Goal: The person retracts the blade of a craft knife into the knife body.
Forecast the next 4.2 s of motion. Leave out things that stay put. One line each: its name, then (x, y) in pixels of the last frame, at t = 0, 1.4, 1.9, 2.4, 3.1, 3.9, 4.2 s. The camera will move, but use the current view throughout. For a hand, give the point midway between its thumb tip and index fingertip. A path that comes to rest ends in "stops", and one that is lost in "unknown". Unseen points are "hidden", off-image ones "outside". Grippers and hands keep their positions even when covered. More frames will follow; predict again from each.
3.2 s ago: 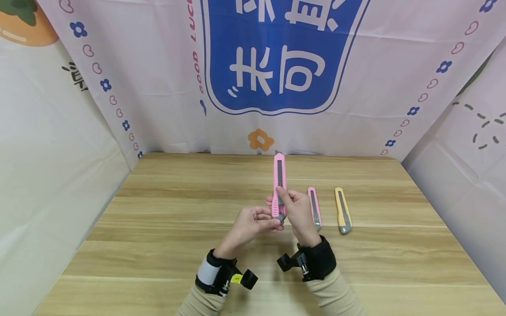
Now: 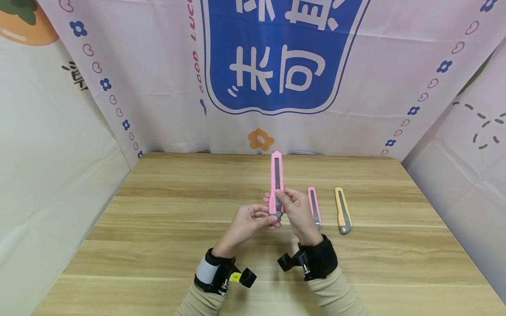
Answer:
large pink craft knife: (277, 186) (275, 184) (275, 185) (275, 184) (278, 184) (282, 186) (305, 187)
right hand: (266, 189) (266, 190) (266, 191) (265, 189) (266, 191) (271, 194) (295, 192)

